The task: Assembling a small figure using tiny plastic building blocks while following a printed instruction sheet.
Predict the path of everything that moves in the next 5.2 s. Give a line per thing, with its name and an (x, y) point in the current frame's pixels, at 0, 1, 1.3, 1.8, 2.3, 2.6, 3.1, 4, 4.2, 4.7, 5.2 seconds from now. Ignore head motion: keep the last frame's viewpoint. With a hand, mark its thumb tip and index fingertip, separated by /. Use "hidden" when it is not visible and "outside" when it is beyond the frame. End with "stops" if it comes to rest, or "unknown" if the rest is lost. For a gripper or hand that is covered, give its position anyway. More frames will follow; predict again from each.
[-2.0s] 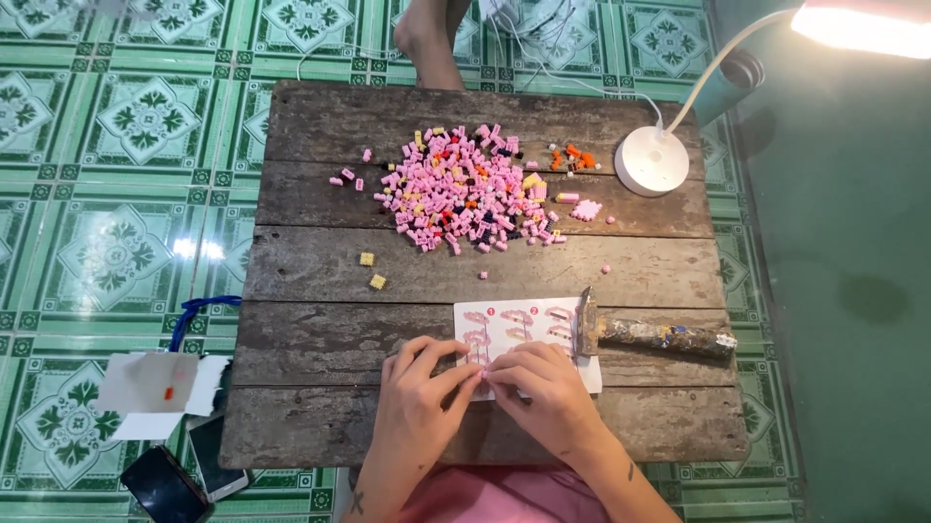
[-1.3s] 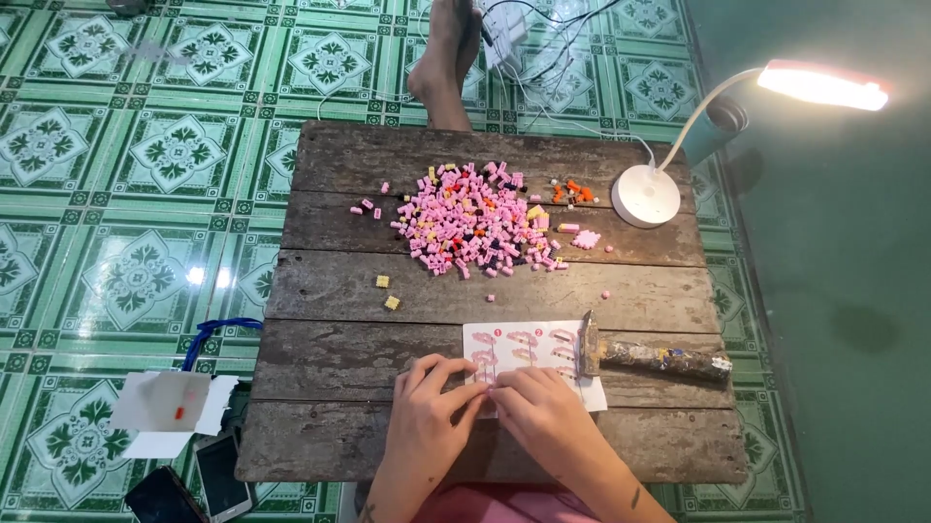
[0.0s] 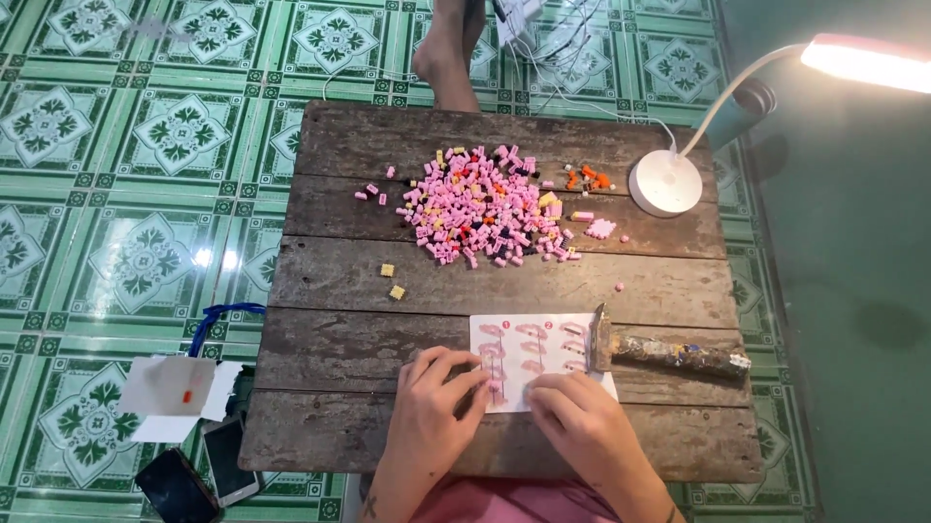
printed instruction sheet: (540, 359) (540, 359) (540, 359) (540, 359) (540, 359) (540, 359) (540, 359) (540, 359) (540, 359) (549, 351) (579, 336)
left hand: (487, 389)/(486, 378) (485, 388)/(486, 382) (484, 388)/(487, 380) (489, 391)/(483, 387) (489, 401)/(479, 398) (483, 398)/(482, 393) (484, 399)/(484, 396) (482, 397)/(480, 392) (481, 392)/(482, 384) (482, 382)/(486, 372) (477, 378)/(477, 365)
right hand: (532, 396)/(534, 400) (503, 392)/(506, 393) (502, 390)/(504, 394) (502, 273)/(522, 274) (518, 370)/(522, 369) (522, 397)/(522, 397) (512, 400)/(519, 401) (509, 407)/(505, 394) (610, 337)/(595, 318) (640, 357)/(628, 333) (620, 367)/(606, 343)

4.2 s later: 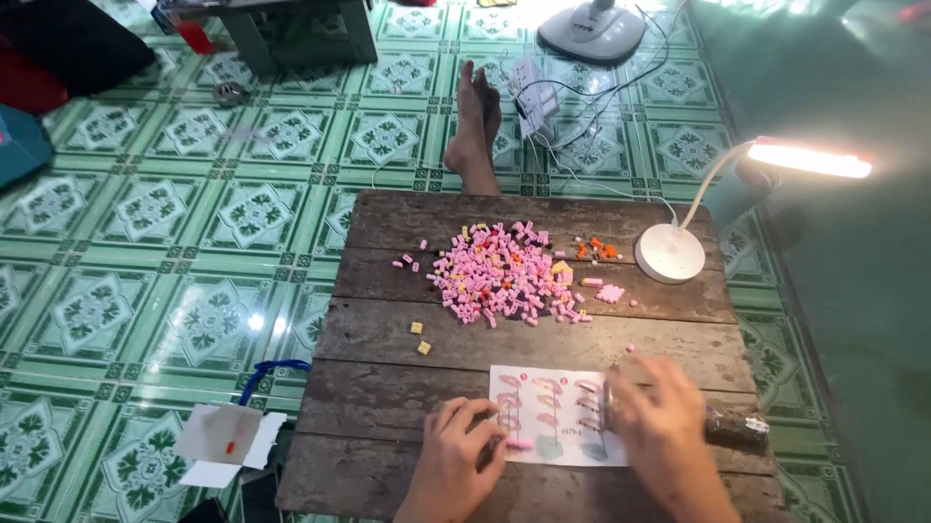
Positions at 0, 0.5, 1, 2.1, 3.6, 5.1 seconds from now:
hammer with worn handle: (713, 424) (679, 418) (668, 421) (674, 424) (674, 416) (674, 416)
printed instruction sheet: (556, 415) (557, 406) (575, 393) stops
long pink block assembly: (519, 443) (517, 432) (511, 425) (508, 425) (573, 347) (539, 308)
left hand: (500, 447)/(501, 439) (500, 437)/(505, 427) (495, 432)/(496, 419) (491, 428)/(493, 416) (573, 343)/(582, 346) (537, 315)/(539, 306)
right hand: (624, 398)/(607, 378) (655, 419)/(640, 393) (635, 428)/(619, 402) (604, 465)/(595, 458) (558, 319)/(553, 303) (547, 316)/(544, 310)

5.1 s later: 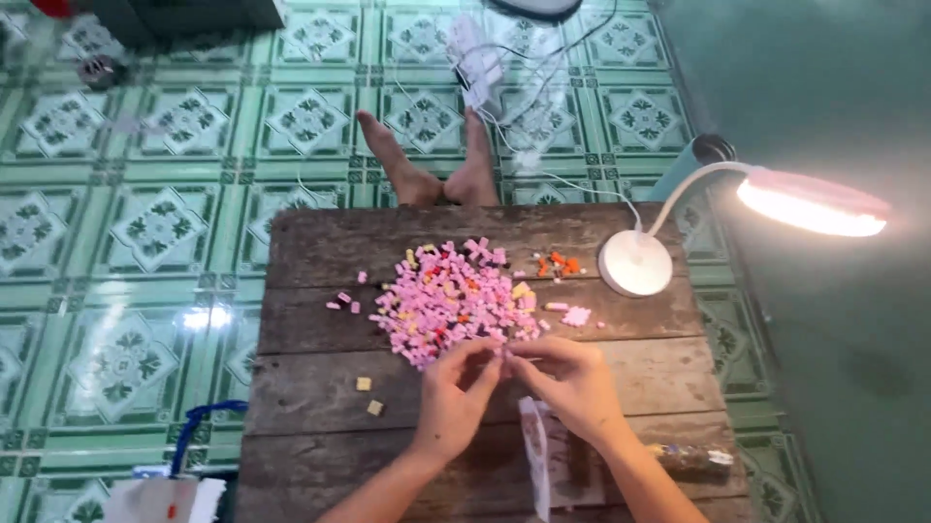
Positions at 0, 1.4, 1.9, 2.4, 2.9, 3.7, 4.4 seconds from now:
long pink block assembly: (502, 352) (393, 320) (406, 317) (479, 351) stops
left hand: (501, 359)/(502, 347) (394, 310)/(394, 292) (421, 321)/(402, 291) (486, 358)/(470, 320) (492, 368)/(478, 327) stops
right hand: (511, 363)/(508, 352) (493, 366)/(490, 359) (455, 378)/(460, 360) (520, 353)/(520, 331) (506, 368)/(499, 350) stops

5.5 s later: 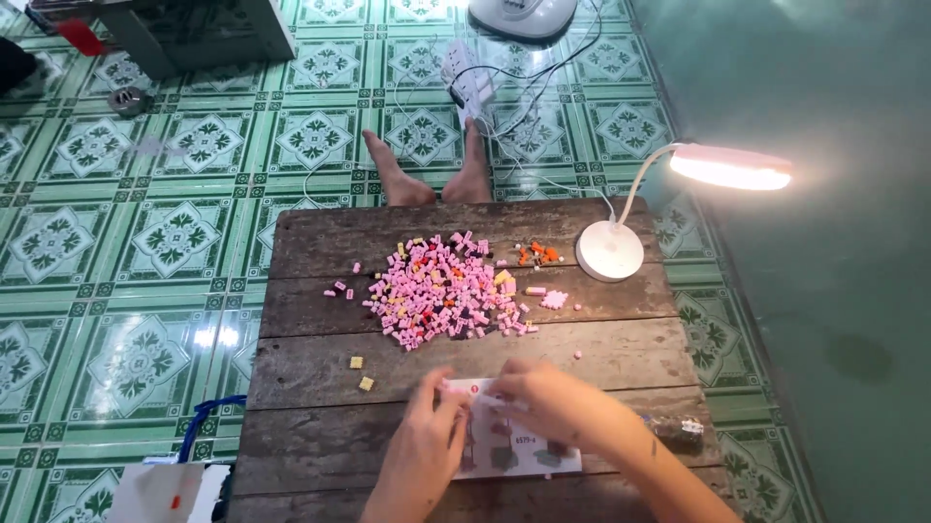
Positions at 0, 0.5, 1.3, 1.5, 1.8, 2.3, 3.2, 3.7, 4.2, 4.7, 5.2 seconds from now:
left hand: (464, 418)/(466, 407) (465, 417)/(468, 393) (444, 343)/(448, 329) (438, 336)/(441, 331) (442, 337)/(443, 334) (490, 331)/(502, 321) (504, 343)/(500, 325) stops
right hand: (493, 412)/(486, 400) (524, 333)/(519, 325) (524, 338)/(521, 336) (527, 343)/(518, 331) (528, 342)/(518, 331) (525, 330)/(517, 318) (504, 342)/(499, 325) stops

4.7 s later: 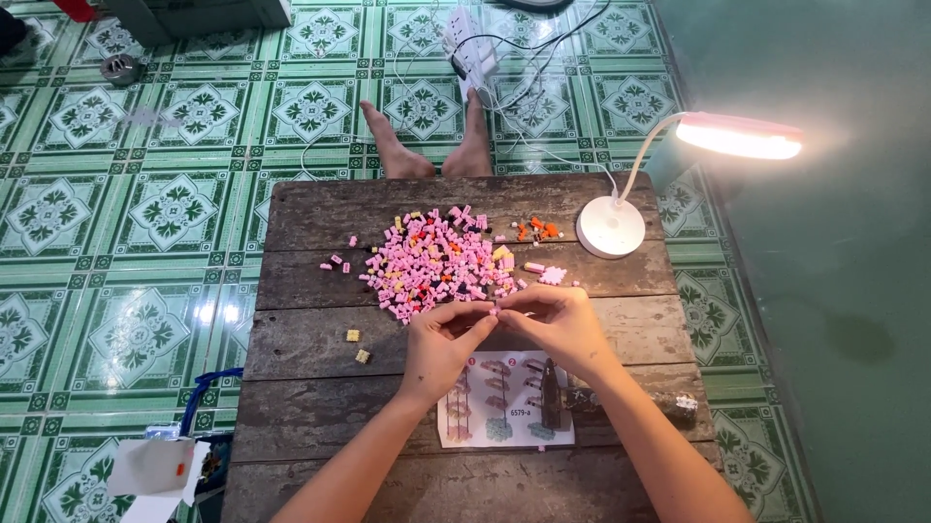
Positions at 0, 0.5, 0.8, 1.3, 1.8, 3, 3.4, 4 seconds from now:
right hand: (502, 319)/(498, 303) (501, 317)/(496, 302) (501, 318)/(497, 303) (523, 295)/(521, 288) (518, 324)/(507, 315) (501, 319)/(498, 301) stops

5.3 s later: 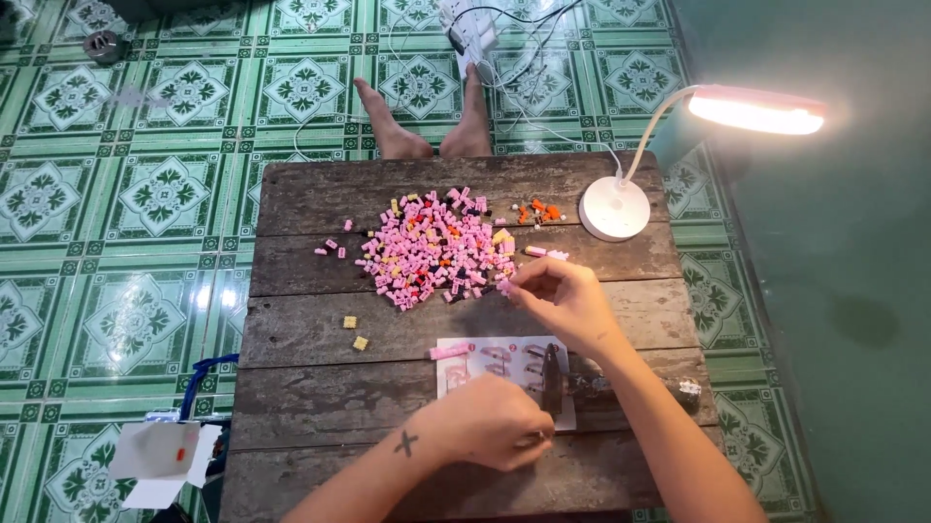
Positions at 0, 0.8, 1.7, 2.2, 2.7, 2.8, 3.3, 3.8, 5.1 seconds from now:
long pink block assembly: (449, 350) (449, 350) (449, 350) (449, 350) (461, 348) (460, 350) (464, 370) (464, 378) (461, 380)
small pink block cluster: (505, 288) (502, 320) (511, 313) (511, 311) (505, 333) (503, 337) (497, 361) (489, 369) (470, 379)
tiny pink block: (543, 434) hidden hidden (461, 309) stops
left hand: (543, 440)/(525, 439) (538, 432)/(521, 430) (518, 384)/(503, 394) (444, 307)/(445, 302) (449, 356)/(455, 340) (451, 361)/(452, 349) (461, 407)/(473, 385) (465, 400)/(465, 363) (466, 404)/(462, 367)
right hand: (506, 292)/(513, 288) (504, 320)/(505, 319) (516, 322)/(517, 317) (517, 333)/(512, 313) (502, 359)/(498, 358) (499, 378)/(506, 372) (499, 374)/(504, 373) (490, 378)/(496, 378) (474, 393)/(476, 390)

